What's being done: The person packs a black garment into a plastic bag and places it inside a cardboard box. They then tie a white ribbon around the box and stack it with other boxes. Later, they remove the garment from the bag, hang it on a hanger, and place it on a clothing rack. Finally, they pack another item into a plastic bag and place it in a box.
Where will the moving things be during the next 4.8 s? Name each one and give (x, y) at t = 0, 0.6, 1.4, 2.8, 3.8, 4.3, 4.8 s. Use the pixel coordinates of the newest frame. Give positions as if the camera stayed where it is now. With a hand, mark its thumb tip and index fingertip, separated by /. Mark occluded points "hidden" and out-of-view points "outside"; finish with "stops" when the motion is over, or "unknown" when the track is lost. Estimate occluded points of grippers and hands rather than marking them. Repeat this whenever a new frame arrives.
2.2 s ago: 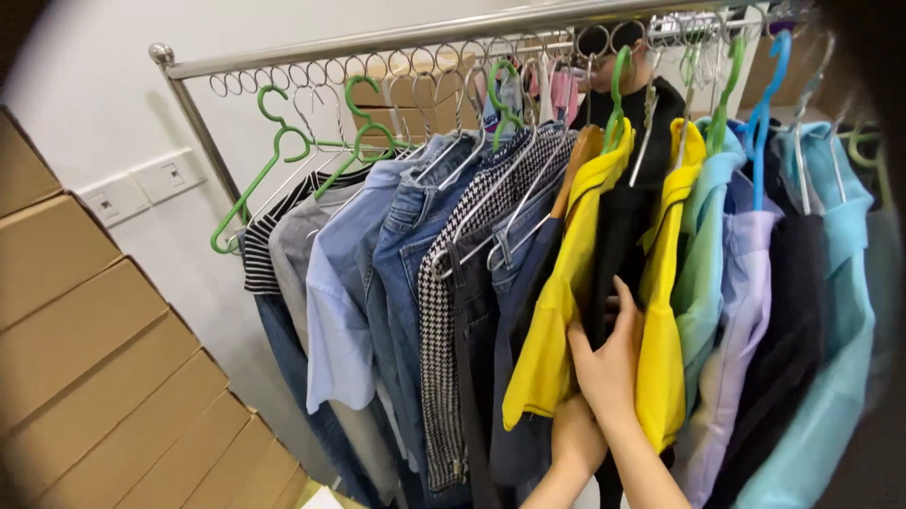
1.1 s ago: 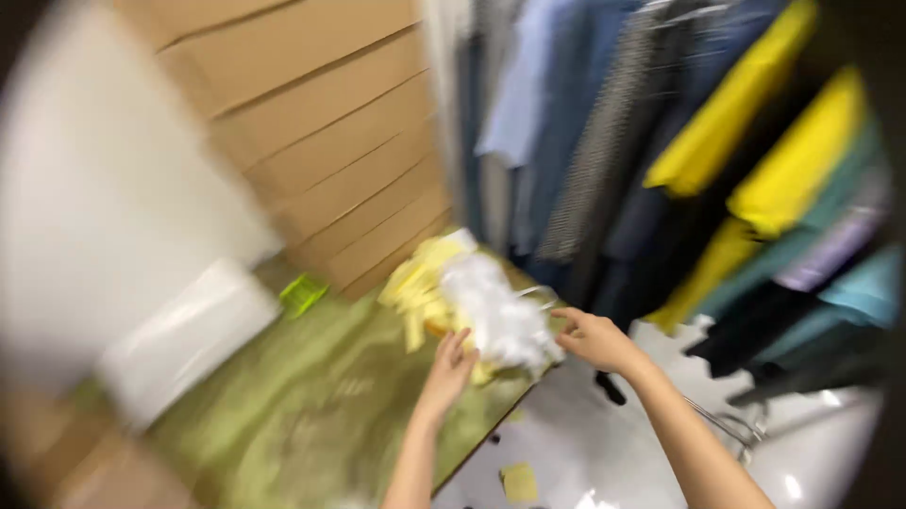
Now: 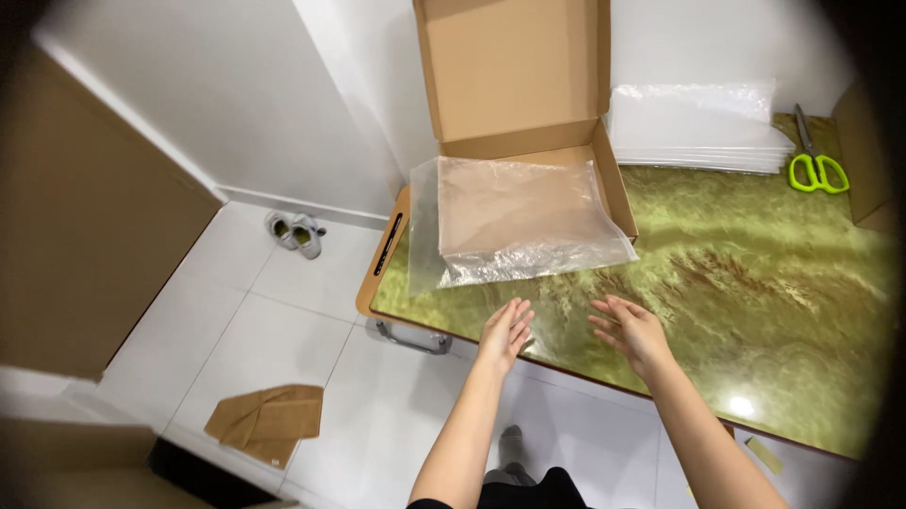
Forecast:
clear plastic bag: (517, 223) (536, 230) (608, 306) (631, 342) (704, 287) (665, 280) (582, 262)
left hand: (515, 300)/(518, 299) (449, 262)/(460, 265) (473, 333)/(461, 323) (550, 214)/(553, 207) (739, 142)/(739, 144) (705, 111)/(706, 121) (568, 67)/(569, 73)
right hand: (609, 298)/(607, 298) (603, 245)/(605, 236) (738, 368)/(740, 354) (783, 330)/(802, 320) (780, 156)/(773, 151) (711, 120)/(709, 127) (773, 196)/(780, 199)

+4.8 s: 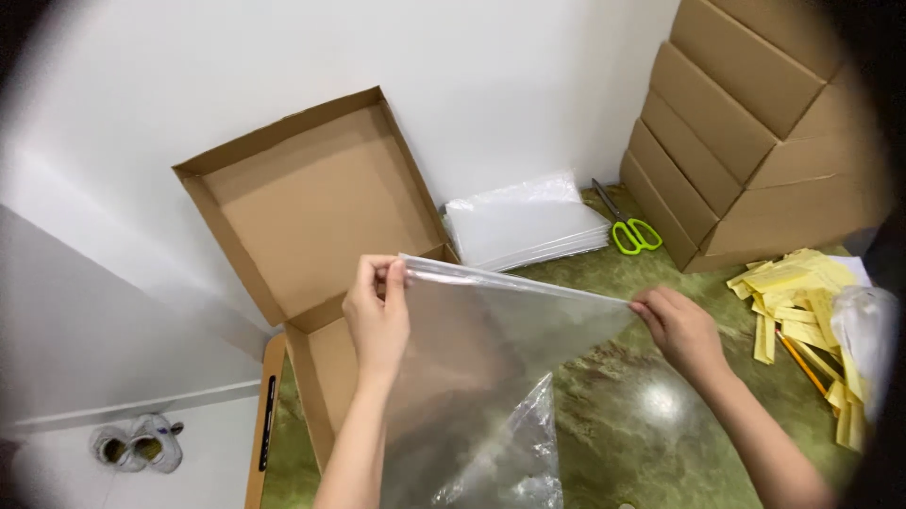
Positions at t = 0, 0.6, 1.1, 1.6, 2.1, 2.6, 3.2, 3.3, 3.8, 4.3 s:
clear plastic bag: (488, 389) (460, 386) (477, 409) (479, 389) (538, 376) (679, 448) (661, 398) (655, 394) stops
left hand: (395, 259)/(398, 263) (357, 304)/(344, 288) (391, 398)/(362, 399) (371, 390)/(373, 383) (365, 368)/(362, 339) (559, 402)/(532, 336) (581, 376)/(548, 343) (592, 380)/(567, 346) (605, 382)/(605, 348) (615, 377)/(602, 344)
right hand: (631, 303)/(637, 302) (536, 259)/(535, 267) (544, 316)/(543, 329) (575, 365)/(563, 361) (704, 319)/(688, 306) (807, 421)/(834, 383) (749, 369)/(773, 347) (728, 372)/(748, 350) (593, 379)/(591, 355) (666, 368)/(669, 343)

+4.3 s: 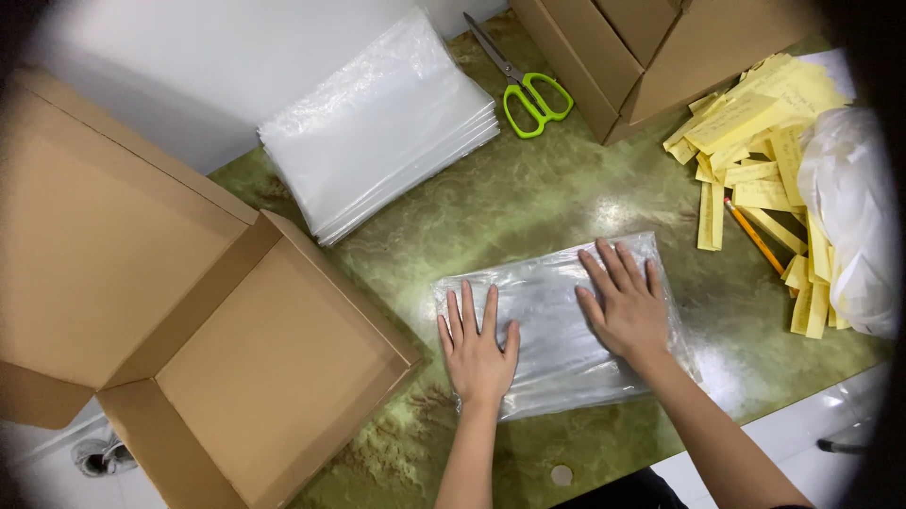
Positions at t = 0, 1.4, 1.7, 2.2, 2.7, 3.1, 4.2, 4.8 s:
clear plastic bag: (563, 328) (565, 328) (558, 339) (565, 319) (564, 305) (553, 309) (556, 311) (571, 314)
left hand: (516, 323)/(495, 286) (524, 369)/(504, 331) (510, 376)/(486, 340) (512, 332)/(489, 302) (501, 303)/(478, 269) (489, 304)/(453, 275) (485, 339)/(466, 320) (514, 291)/(510, 281)
right hand: (575, 291)/(578, 255) (602, 353)/(599, 312) (614, 345)/(618, 301) (548, 306)/(542, 267) (536, 266)/(529, 230) (596, 227)/(600, 188) (628, 300)/(649, 251) (593, 283)/(607, 199)

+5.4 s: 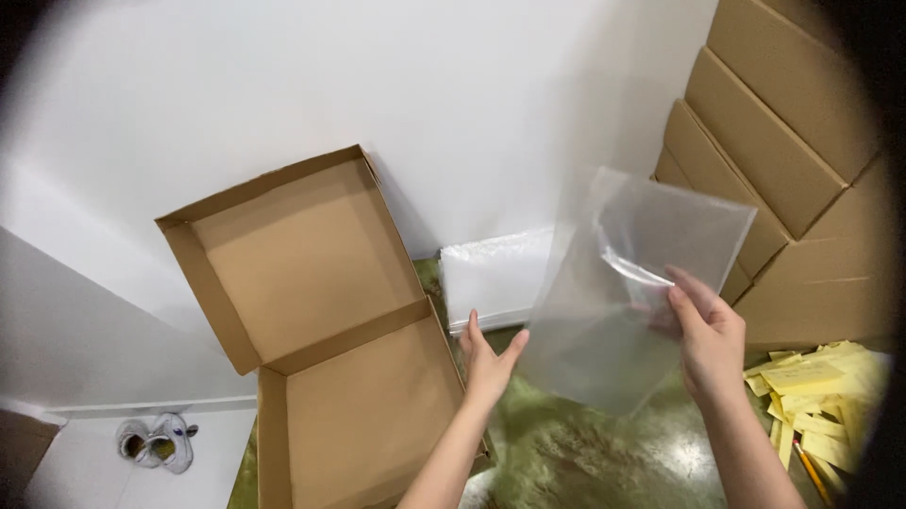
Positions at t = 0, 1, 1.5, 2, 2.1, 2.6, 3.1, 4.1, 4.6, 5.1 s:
clear plastic bag: (637, 290) (523, 284) (527, 290) (529, 284) (529, 277) (520, 286) stops
brown cardboard box with hinged lid: (333, 332) (333, 332) (333, 332) (333, 332) (333, 332) (333, 332) (353, 339) (355, 399) (355, 444) (370, 439)
left hand: (523, 333)/(475, 315) (456, 286)/(453, 282) (456, 301)/(442, 297) (466, 276)/(440, 265) (474, 260)/(450, 244) (293, 400)/(266, 382) outside/(258, 482) (240, 500)/(239, 480) outside outside
right hand: (668, 295)/(666, 274) (552, 304)/(568, 311) (594, 307)/(630, 297) (590, 320)/(621, 314) (582, 327)/(619, 316) (472, 324)/(486, 289) (405, 270)/(420, 274) (443, 345)/(448, 336) (478, 488)/(457, 469) (480, 505)/(468, 468)

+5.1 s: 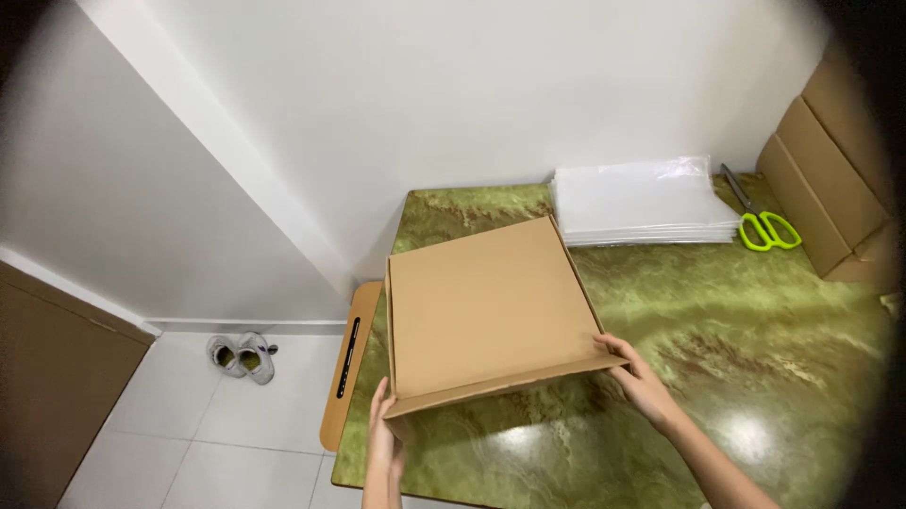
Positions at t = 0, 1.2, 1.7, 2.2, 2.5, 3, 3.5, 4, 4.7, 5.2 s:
brown cardboard box with hinged lid: (495, 318) (529, 261) (539, 255) (542, 257) (536, 263) (523, 276) (517, 290) outside hidden hidden
left hand: (395, 400)/(385, 381) (366, 285)/(363, 278) (345, 282)/(361, 271) (359, 264)/(357, 254) (361, 264)/(357, 256) (378, 296)/(379, 282) (413, 294)/(379, 258) (579, 136)/(467, 70) unknown
right hand: (612, 373)/(596, 344) (666, 252)/(652, 210) (685, 185)/(661, 172) (688, 172)/(665, 179) (675, 184)/(658, 174) (668, 206)/(643, 199) (660, 252)/(667, 219) outside unknown

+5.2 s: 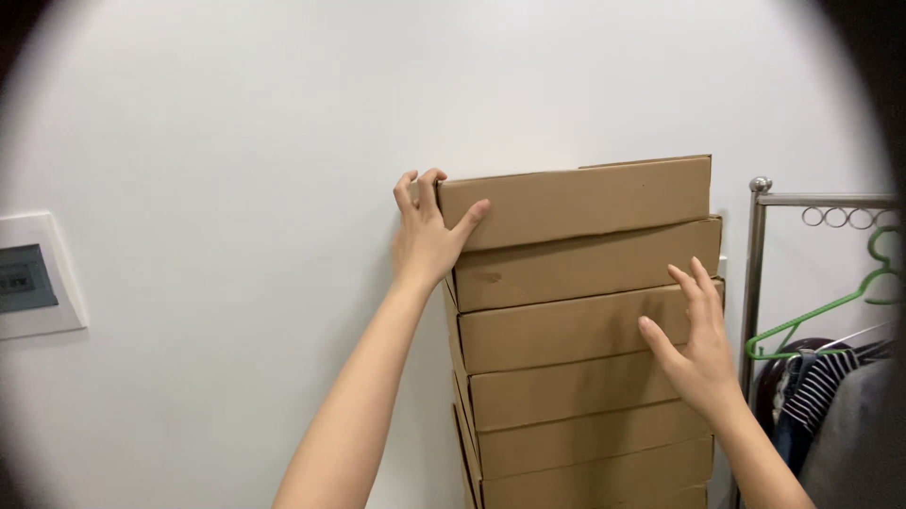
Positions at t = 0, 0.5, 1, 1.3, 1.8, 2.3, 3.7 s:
brown cardboard box with hinged lid: (578, 204) (568, 181) (569, 170) (575, 201) (575, 201) hidden hidden
left hand: (483, 204)/(445, 182) (464, 188)/(428, 172) (476, 190)/(432, 157) (552, 346)/(555, 305) (560, 452)/(575, 421) outside outside
right hand: (647, 326)/(672, 273) (607, 281)/(633, 240) (602, 266)/(622, 231) (593, 313)/(618, 277) (585, 430)/(610, 393) outside outside

